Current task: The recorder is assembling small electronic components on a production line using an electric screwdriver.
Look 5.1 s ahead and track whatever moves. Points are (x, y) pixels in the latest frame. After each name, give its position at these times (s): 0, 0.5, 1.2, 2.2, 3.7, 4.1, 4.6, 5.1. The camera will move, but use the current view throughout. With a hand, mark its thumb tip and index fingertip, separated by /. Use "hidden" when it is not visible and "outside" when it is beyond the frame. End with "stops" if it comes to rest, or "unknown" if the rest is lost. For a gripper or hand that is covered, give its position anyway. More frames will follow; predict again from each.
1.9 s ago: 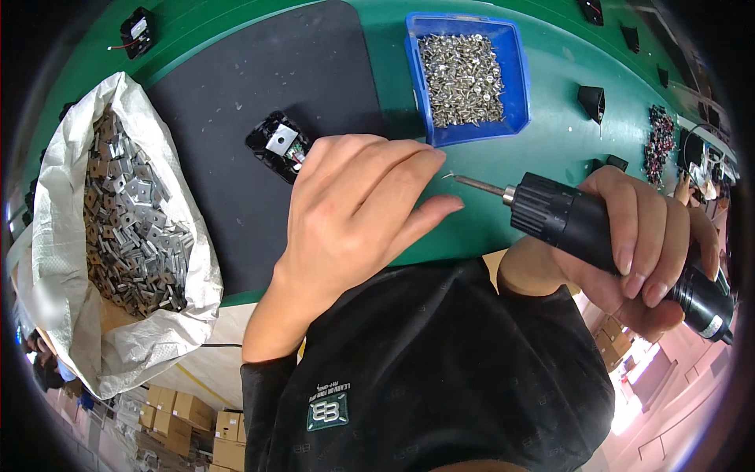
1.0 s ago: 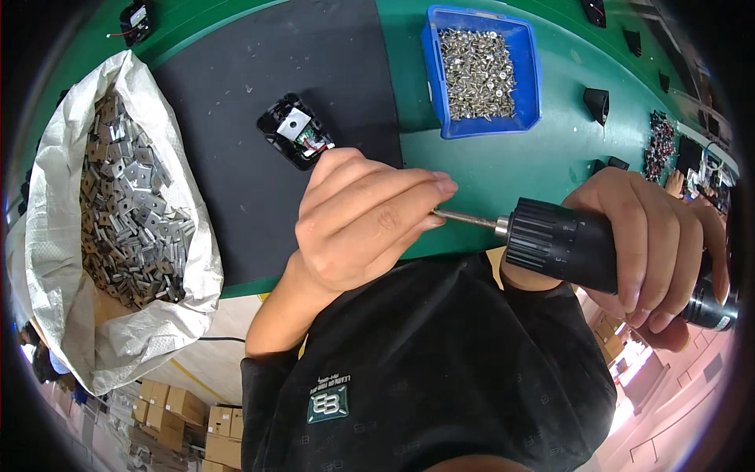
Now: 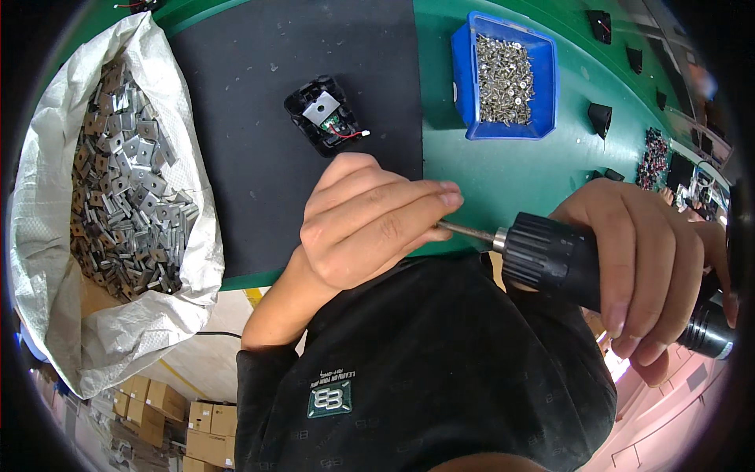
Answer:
black electric screwdriver: (586, 269) (558, 189) (481, 127) (488, 179) (633, 206) (637, 203) (635, 196) (642, 211)
black plastic housing with circuit board: (323, 114) (323, 114) (344, 134) (346, 135) outside stops
black plastic housing with circuit board: (600, 26) (600, 26) (600, 26) (600, 26) (600, 26) (589, 12) (605, 8) (370, 35)
small silver screw: (438, 223) (383, 144) (314, 112) hidden hidden hidden hidden hidden
left hand: (454, 242)/(441, 190) (347, 163)/(295, 75) (358, 175)/(346, 100) (351, 173)/(356, 99) (575, 30)/outside (582, 20)/outside (589, 6)/outside (377, 96)/(378, 55)
right hand: (639, 355)/(713, 294) (642, 343)/(711, 233) (551, 245)/(595, 102) (487, 304)/(578, 239) (598, 210)/(628, 159) (612, 207)/(629, 155) (616, 202)/(632, 153) (661, 252)/(686, 195)

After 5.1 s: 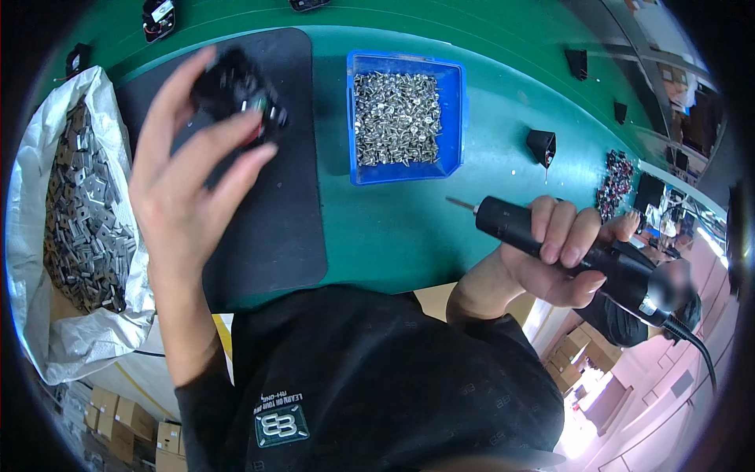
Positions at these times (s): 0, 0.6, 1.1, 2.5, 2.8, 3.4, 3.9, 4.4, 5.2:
black electric screwdriver: (572, 250) (552, 205) (566, 214) (544, 227) (537, 225) (526, 239) (486, 267) (479, 276) (414, 246)
black plastic housing with circuit board: (239, 97) (232, 180) (232, 180) (233, 185) (236, 181) (231, 181) (224, 171) stops
small silver screw: hidden hidden hidden (409, 164) (407, 165) (393, 171) (341, 217) (328, 241) (284, 217)
left hand: (259, 149)/(251, 113) (219, 242)/(194, 180) (120, 238)/(99, 227) (232, 193)/(220, 182) (236, 188)/(226, 177) (234, 188)/(221, 147) (335, 244)/(317, 207) (340, 253)/(329, 226) (257, 237)/(187, 140)
right hand: (595, 297)/(634, 226) (578, 223)/(616, 177) (611, 265)/(635, 225) (586, 281)/(623, 215) (583, 281)/(614, 217) (584, 323)/(636, 240) (568, 378)/(636, 287) (563, 383)/(631, 295) (500, 376)/(588, 231)

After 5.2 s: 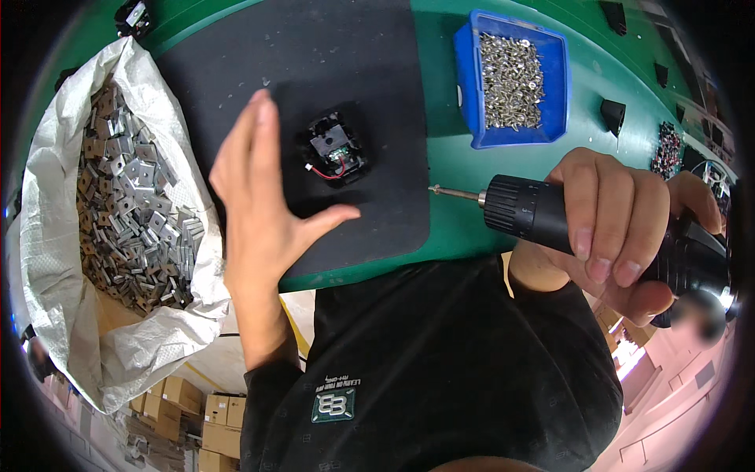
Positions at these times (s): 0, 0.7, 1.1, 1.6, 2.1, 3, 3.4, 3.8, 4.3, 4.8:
black electric screwdriver: (580, 224) (462, 176) (456, 170) (453, 192) (435, 204) (665, 331) (673, 328) (687, 309) (692, 316) (705, 315)
black plastic housing with circuit board: (334, 147) (345, 166) (351, 167) (352, 168) (352, 170) outside outside outside outside outside
black plastic housing with circuit board: (613, 17) (613, 17) (613, 17) (613, 17) (613, 17) (613, 17) (613, 17) (613, 17) (593, 2) outside
metal bracket with hole: (329, 140) (342, 151) (349, 152) hidden hidden outside outside outside outside outside
small silver screw: (434, 189) (301, 140) (299, 141) hidden hidden hidden hidden hidden hidden hidden
left hand: (355, 208)/(272, 102) (359, 194)/(335, 120) (361, 193)/(340, 123) (359, 195)/(343, 125) (356, 197)/(344, 127) (440, 12)/outside outside unknown
right hand: (640, 337)/(708, 232) (509, 340)/(605, 200) (500, 337)/(579, 190) (475, 345)/(541, 239) (431, 329)/(467, 278) (674, 397)/(672, 395) (687, 380)/(692, 385) (705, 361)/(711, 362) (698, 379)/(705, 372) (690, 374)/(712, 356)

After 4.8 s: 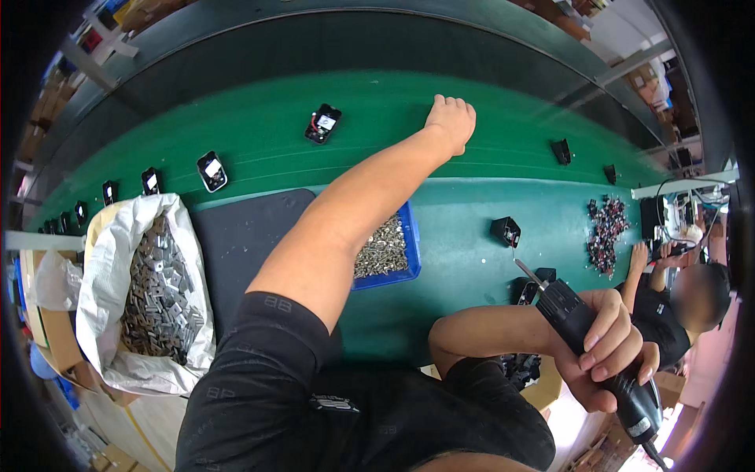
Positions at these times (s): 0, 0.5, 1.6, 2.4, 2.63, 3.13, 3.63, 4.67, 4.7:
black electric screwdriver: (599, 352) (572, 303) (471, 285) (481, 278) (472, 289) (455, 294) (443, 290) (404, 320) (404, 321)
black plastic housing with circuit board: (401, 168) (273, 235) (283, 264) (283, 264) (283, 264) (283, 264) (285, 263) (277, 261) (277, 261)
metal bracket with hole: hidden hidden hidden hidden (176, 276) (265, 268) (284, 257) (276, 256) (276, 256)
small silver screw: hidden hidden hidden hidden hidden (370, 268) (360, 266) (323, 308) (323, 309)
left hand: (458, 142)/(463, 109) (276, 257)/(255, 203) (297, 295)/(265, 227) (184, 281)/(172, 269) (182, 278)/(173, 271) (271, 274)/(256, 269) (281, 264)/(273, 255) (344, 318)/(340, 297) (343, 318)/(341, 298)
right hand: (605, 414)/(641, 381) (605, 381)/(653, 315) (492, 301)/(521, 233) (524, 321)/(534, 251) (511, 332)/(526, 257) (493, 339)/(511, 269) (477, 338)/(496, 251) (454, 379)/(471, 306) (457, 380)/(474, 307)

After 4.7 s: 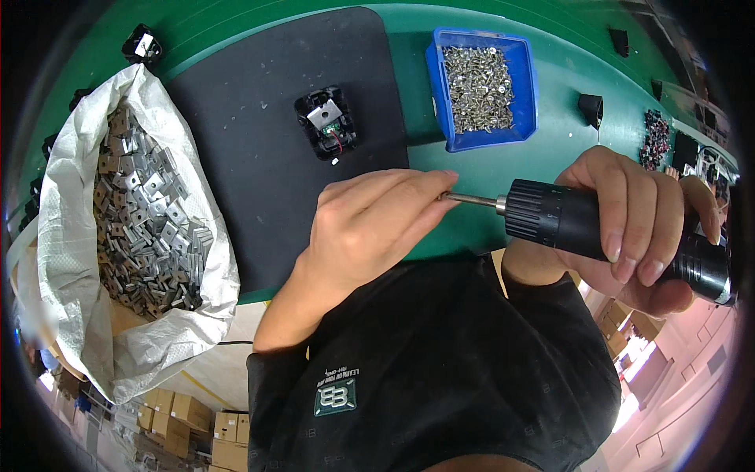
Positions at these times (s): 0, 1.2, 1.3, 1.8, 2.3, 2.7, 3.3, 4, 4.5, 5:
black electric screwdriver: (592, 224) (585, 241) (589, 243) (579, 236) (572, 229) (562, 199) (511, 162) (484, 151) (472, 198) (582, 218)
black plastic housing with circuit board: (326, 122) (326, 122) (326, 122) (326, 122) (326, 122) (326, 122) (363, 142) (360, 141) (361, 140) (356, 12)
metal bracket with hole: (323, 114) (323, 114) (323, 114) (323, 114) (323, 114) (323, 114) (362, 132) (365, 127) (368, 124) (350, 3)
small silver screw: (445, 196) (431, 221) (431, 218) (426, 211) (429, 208) (408, 183) (350, 136) hidden hidden hidden
left hand: (442, 201)/(445, 172) (455, 233)/(454, 198) (452, 232)/(440, 198) (444, 224)/(430, 190) (442, 214)/(427, 188) (415, 228)/(351, 122) (365, 174)/(356, 101) (372, 171)/(370, 98) (369, 172)/(370, 100) (376, 39)/outside
right hand: (672, 322)/(708, 244) (668, 338)/(709, 267) (668, 342)/(710, 272) (661, 338)/(704, 263) (655, 338)/(705, 251) (647, 301)/(700, 166) (556, 236)/(622, 135) (481, 203)/(543, 124) (441, 243)/(486, 195) (542, 200)/(599, 147)

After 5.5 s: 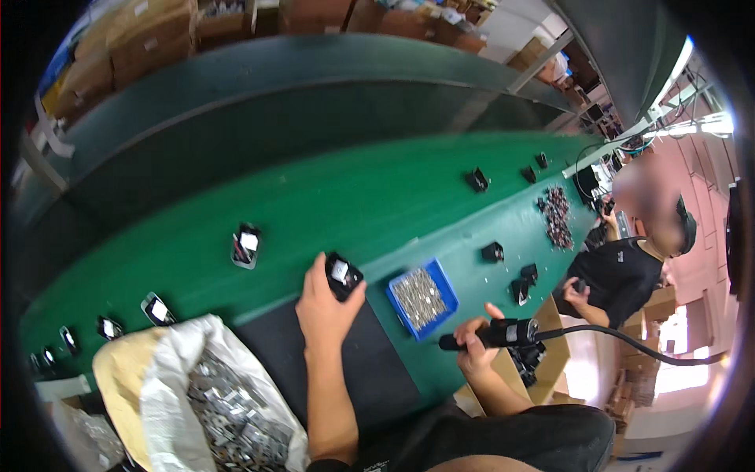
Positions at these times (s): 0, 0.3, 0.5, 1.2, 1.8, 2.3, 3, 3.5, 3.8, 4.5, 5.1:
black electric screwdriver: (490, 335) (473, 312) (471, 308) (449, 293) (467, 302) (468, 298) (467, 299) (468, 292) (473, 294) (473, 300) (471, 301)
black plastic housing with circuit board: (342, 276) (333, 271) (327, 259) (305, 233) (309, 233) (306, 231) (306, 224) (313, 223) (318, 224) (317, 224) (322, 233)
metal bracket with hole: (340, 271) (330, 265) (329, 254) (309, 229) (312, 231) (307, 228) (309, 222) (318, 224) (322, 222) (320, 225) (321, 231)
left hand: (358, 286)/(320, 256) (349, 282)/(311, 248) (339, 271)/(303, 241) (313, 244)/(292, 205) (321, 246)/(291, 208) (316, 243)/(289, 204) (316, 240)/(291, 200) (322, 235)/(298, 201) (325, 230)/(301, 199) (330, 233)/(299, 201) (280, 225)/(287, 247)
right hand: (466, 336)/(489, 303) (448, 316)/(467, 290) (441, 312)/(458, 288) (429, 314)/(446, 281) (441, 311)/(458, 291) (442, 307)/(459, 286) (444, 306)/(463, 282) (441, 304)/(456, 283) (447, 304)/(461, 284) (452, 303)/(468, 279) (447, 305)/(464, 284)

